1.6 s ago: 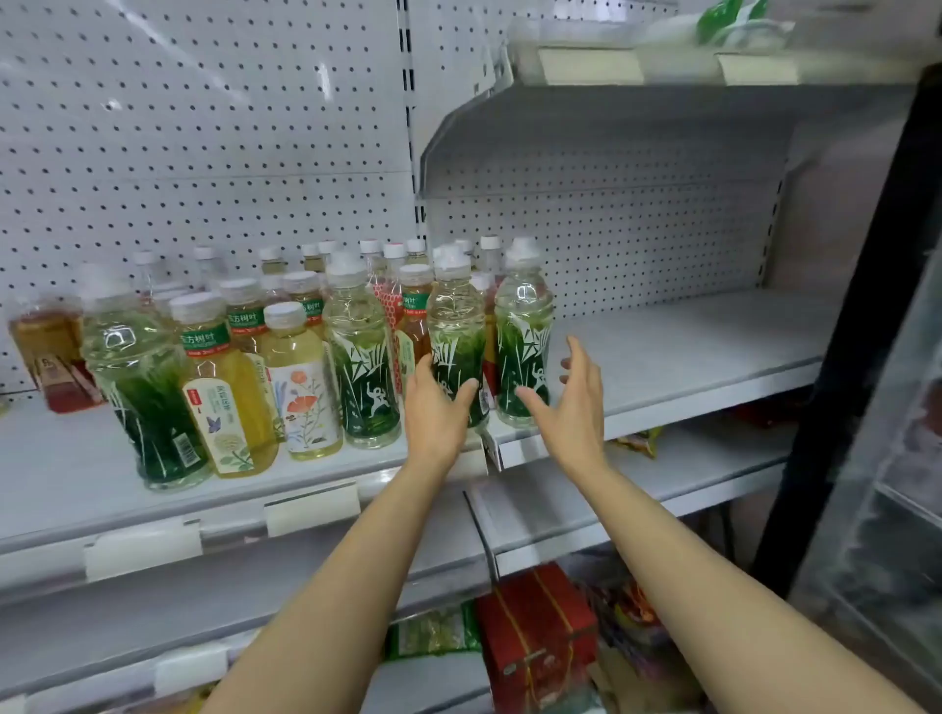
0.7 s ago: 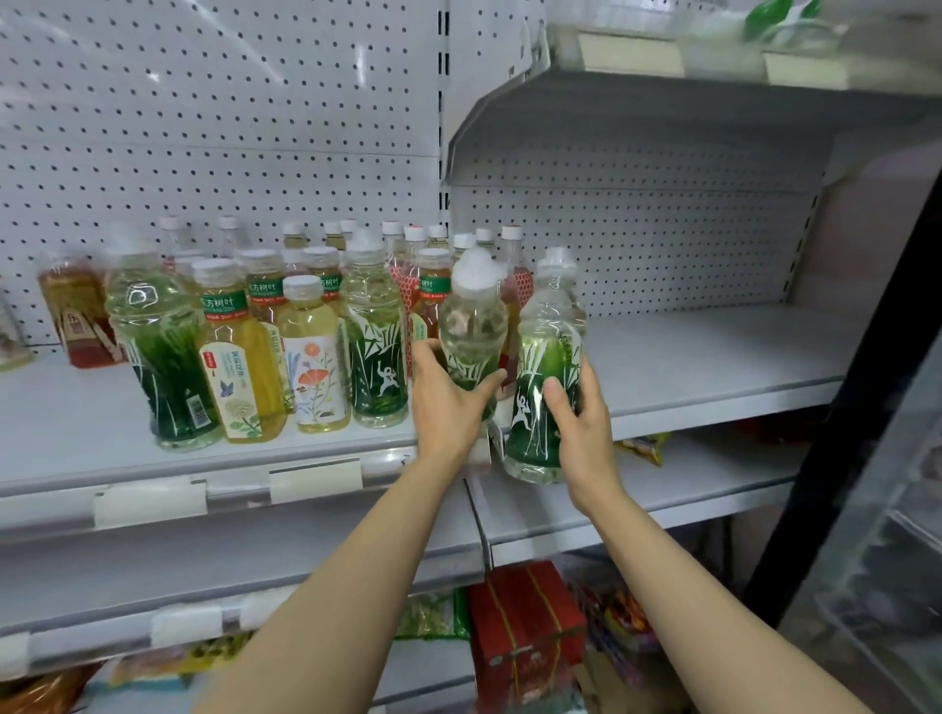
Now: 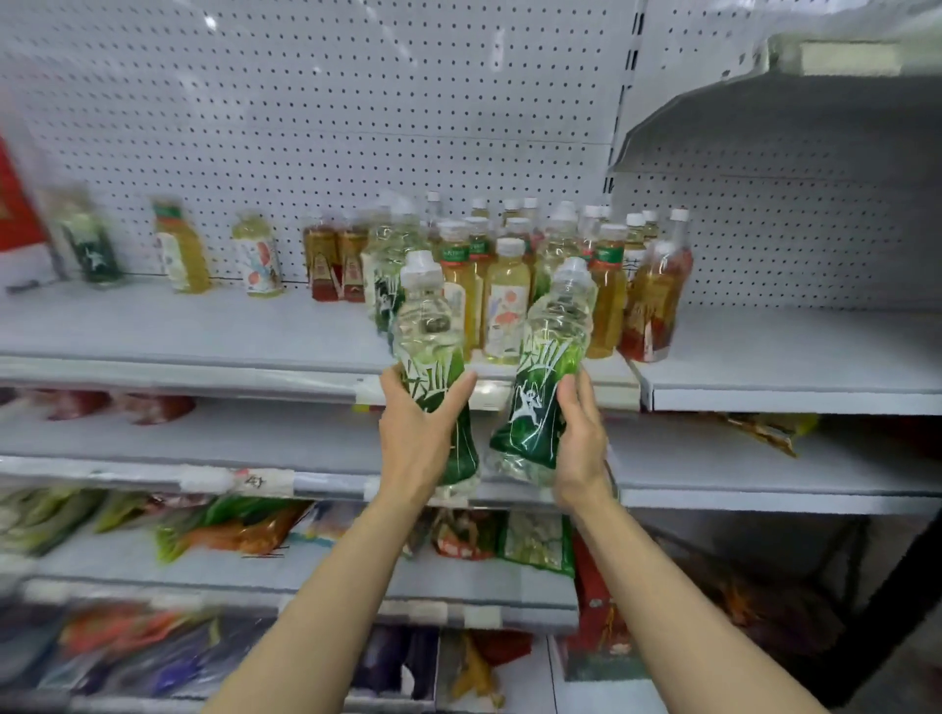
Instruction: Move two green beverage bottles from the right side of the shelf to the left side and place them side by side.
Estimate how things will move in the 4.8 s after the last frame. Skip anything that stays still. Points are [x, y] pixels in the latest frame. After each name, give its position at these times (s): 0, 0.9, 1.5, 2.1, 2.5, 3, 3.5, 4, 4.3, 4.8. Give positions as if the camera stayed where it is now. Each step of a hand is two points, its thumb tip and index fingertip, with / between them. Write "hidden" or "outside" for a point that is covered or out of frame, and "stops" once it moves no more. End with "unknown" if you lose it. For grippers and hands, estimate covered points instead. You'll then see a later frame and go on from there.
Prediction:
green sports drink bottle: [431, 371] [88, 345] outside outside outside [6, 242] [42, 242] [60, 242] [54, 242] [45, 243]
green sports drink bottle: [546, 374] [228, 334] [125, 290] [86, 254] [68, 251] [99, 241] [117, 236] stops
left hand: [471, 370]/[410, 358] [125, 337]/[48, 323] [17, 287]/outside outside outside [33, 245]/outside [63, 245]/[27, 228] [77, 260]/[41, 242] [75, 264]/[27, 242] [79, 292]/[86, 272]
right hand: [563, 377]/[578, 363] [188, 339]/[235, 313] [88, 289]/[139, 268] [54, 261]/[108, 246] [38, 262]/[86, 245] [85, 251]/[117, 233] [105, 250]/[135, 228] [112, 263]/[144, 254] [110, 260]/[129, 250] [125, 294]/[155, 282]

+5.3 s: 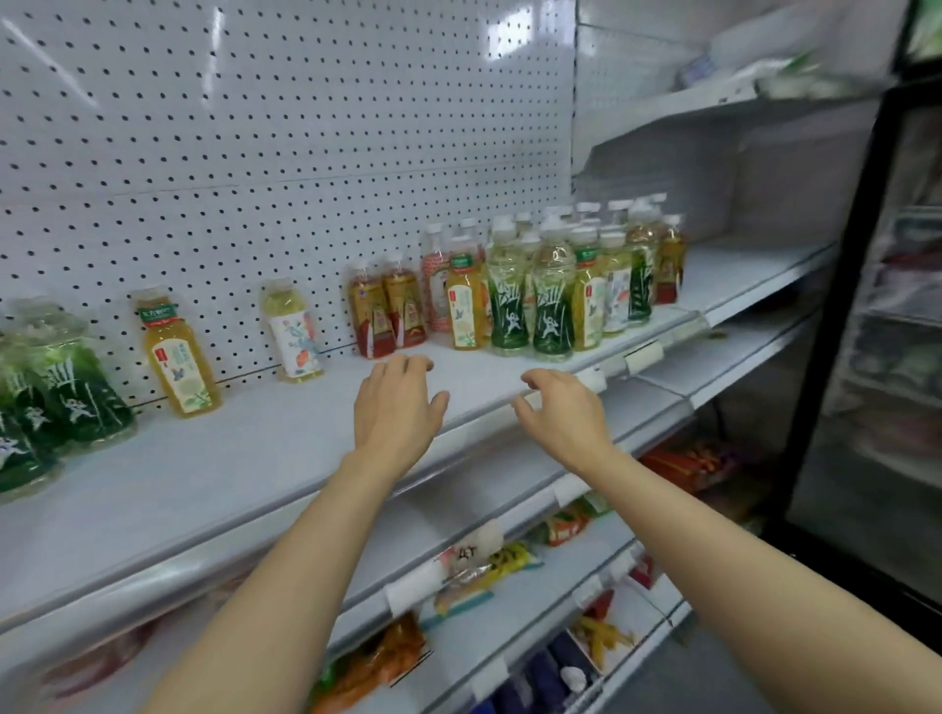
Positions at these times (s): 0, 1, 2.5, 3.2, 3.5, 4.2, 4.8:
green sports drink bottle: [508, 291] [510, 288] [407, 318] [131, 388] [29, 402] outside outside
green sports drink bottle: [553, 294] [553, 294] [471, 313] [251, 349] [193, 364] [69, 373] [49, 381]
left hand: [444, 384]/[426, 358] [524, 296]/[489, 285] [400, 322]/[336, 288] [149, 395]/[40, 354] [60, 405]/outside outside [4, 463]/outside
right hand: [517, 393]/[526, 372] [565, 321]/[591, 284] [438, 346]/[482, 276] [218, 391]/[281, 305] [166, 403]/[226, 319] [47, 410]/[122, 340] [59, 438]/[110, 395]

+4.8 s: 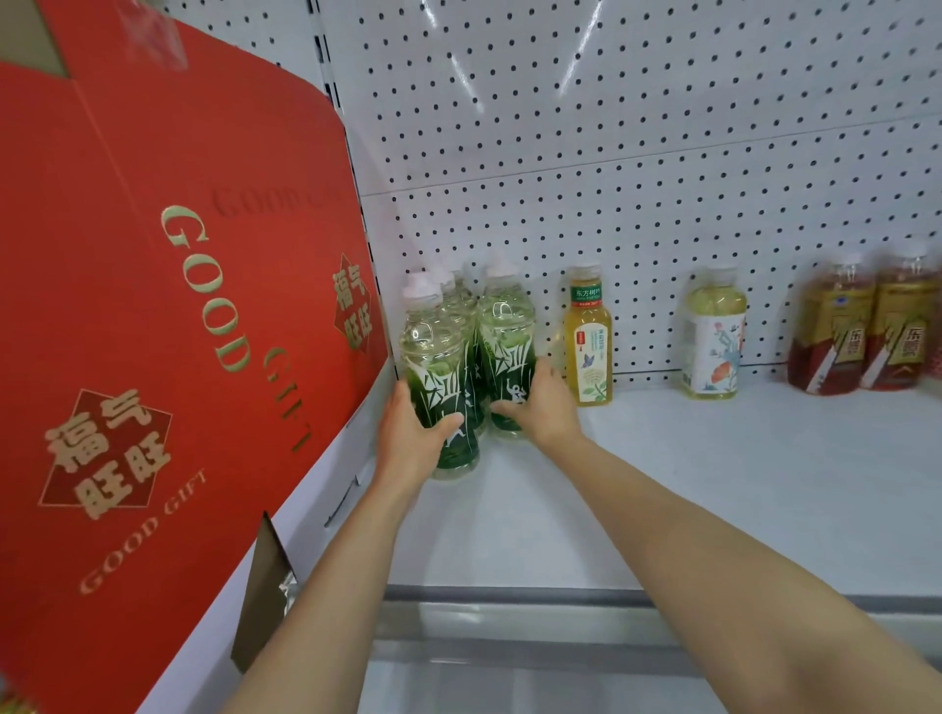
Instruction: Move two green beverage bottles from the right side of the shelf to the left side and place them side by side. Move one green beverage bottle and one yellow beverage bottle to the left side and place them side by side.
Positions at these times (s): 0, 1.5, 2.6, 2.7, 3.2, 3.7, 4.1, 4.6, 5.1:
left hand: [462, 416]/[424, 378] outside outside outside outside outside outside outside outside
right hand: [491, 401]/[529, 369] outside outside outside outside outside outside outside outside

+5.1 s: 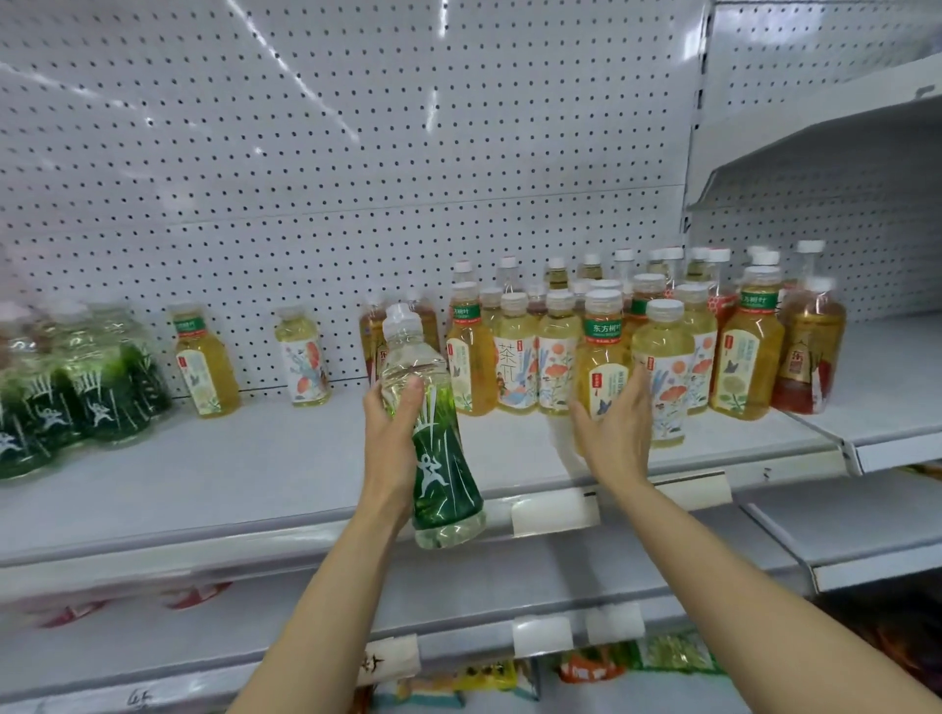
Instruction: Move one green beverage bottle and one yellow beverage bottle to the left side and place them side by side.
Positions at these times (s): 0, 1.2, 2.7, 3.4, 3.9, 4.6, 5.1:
green sports drink bottle: [430, 428] [116, 451] [62, 398] stops
yellow tea bottle with green neck band: [603, 371] [303, 413] [222, 368] [240, 359] stops
left hand: [418, 378]/[407, 373] [79, 399]/[57, 393] [172, 384]/[139, 333] [212, 376]/[183, 345] [214, 381]/[189, 341] [406, 415]/[403, 390] [483, 372]/[457, 355]
right hand: [568, 391]/[639, 356] [272, 432]/[330, 380] [190, 394]/[246, 359] [227, 388]/[261, 363] [233, 389]/[258, 363] [467, 445]/[491, 413] [597, 438]/[622, 413]

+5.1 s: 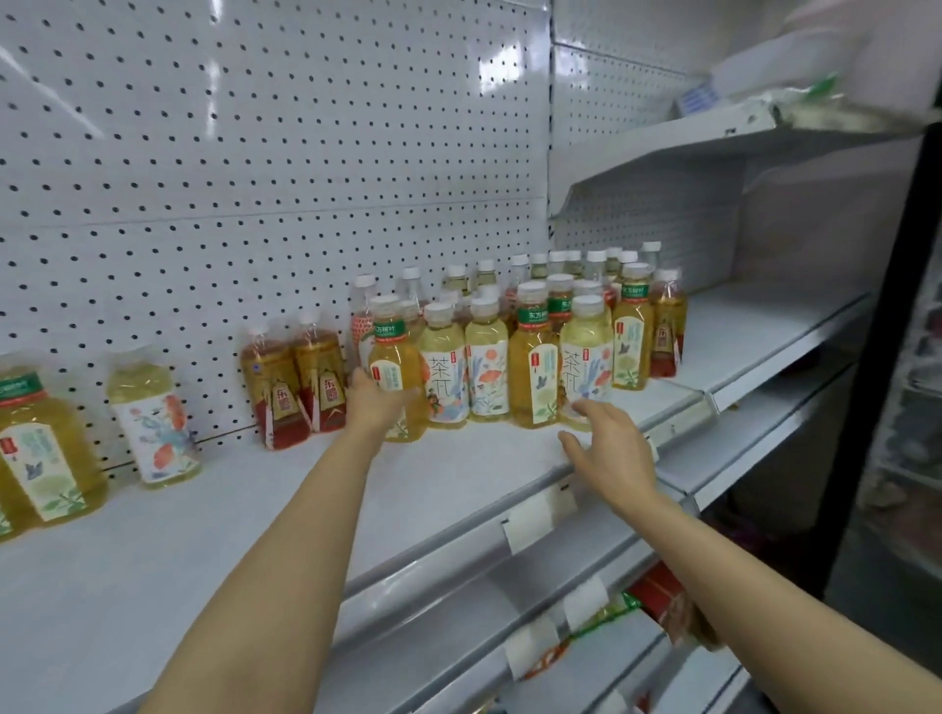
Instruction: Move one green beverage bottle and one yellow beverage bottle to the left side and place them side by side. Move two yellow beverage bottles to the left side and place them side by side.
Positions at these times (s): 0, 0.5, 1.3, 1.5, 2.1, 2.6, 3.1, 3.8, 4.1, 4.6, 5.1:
yellow tea bottle with green neck band: [395, 372] [392, 382] [313, 408] [239, 439] outside outside outside outside outside stops
yellow tea bottle with green neck band: [533, 358] [533, 355] [467, 349] [387, 393] [79, 484] [28, 475] [40, 465] [30, 456] stops
left hand: [421, 390]/[380, 377] [420, 379]/[404, 368] [357, 399]/[299, 381] [284, 429]/[219, 413] outside [0, 502]/outside [14, 539]/outside outside [158, 485]/[113, 435] [476, 462]/[445, 414] [545, 309]/[521, 295]
right hand: [562, 431]/[575, 402] [520, 338]/[560, 290] [457, 275]/[482, 239] [367, 314]/[389, 277] [3, 400]/[58, 348] outside/[10, 358] outside/[64, 452] [99, 491]/[150, 450] [259, 467]/[286, 430] [557, 456]/[575, 420] [640, 369]/[652, 349]

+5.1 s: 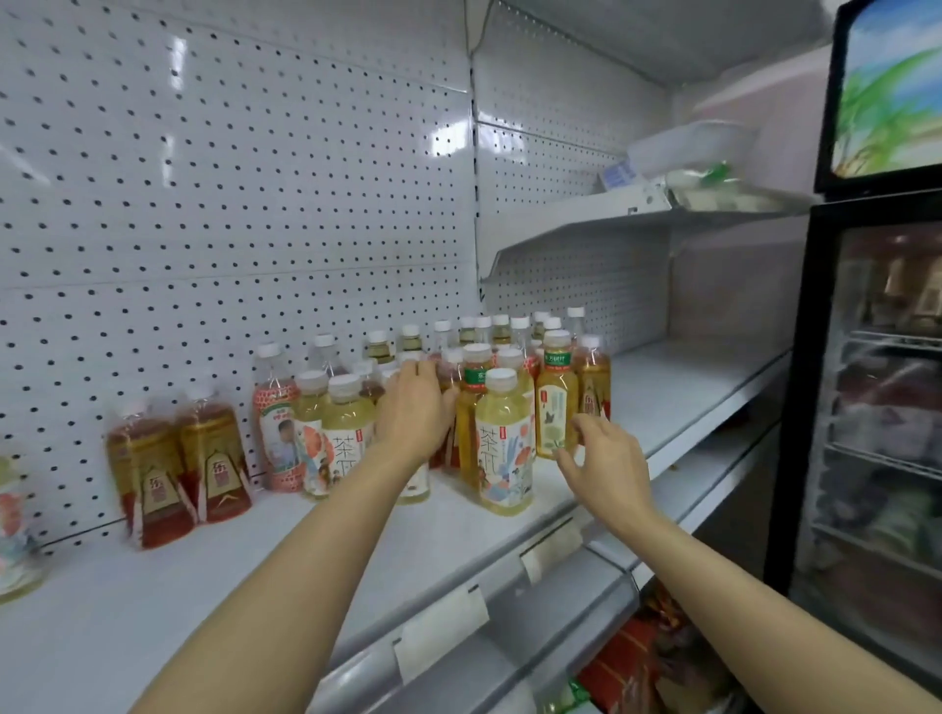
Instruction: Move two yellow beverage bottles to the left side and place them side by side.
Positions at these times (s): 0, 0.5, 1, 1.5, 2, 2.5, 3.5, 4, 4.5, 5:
yellow tea bottle with green neck band: [473, 412] [471, 399] [461, 292] [433, 390] [249, 561] outside outside outside outside outside
yellow tea bottle with green neck band: [556, 396] [559, 394] [560, 391] [586, 366] [465, 473] [157, 581] outside outside outside outside
left hand: [456, 382]/[433, 365] [490, 346]/[479, 346] [438, 194]/[430, 197] [405, 280]/[410, 292] [196, 386]/[213, 393] outside outside outside outside outside
right hand: [556, 444]/[569, 422] [566, 387]/[578, 363] [548, 350]/[555, 340] [583, 304]/[582, 280] [458, 381]/[468, 339] [128, 463]/[165, 378] outside outside outside [120, 575]/[167, 520]

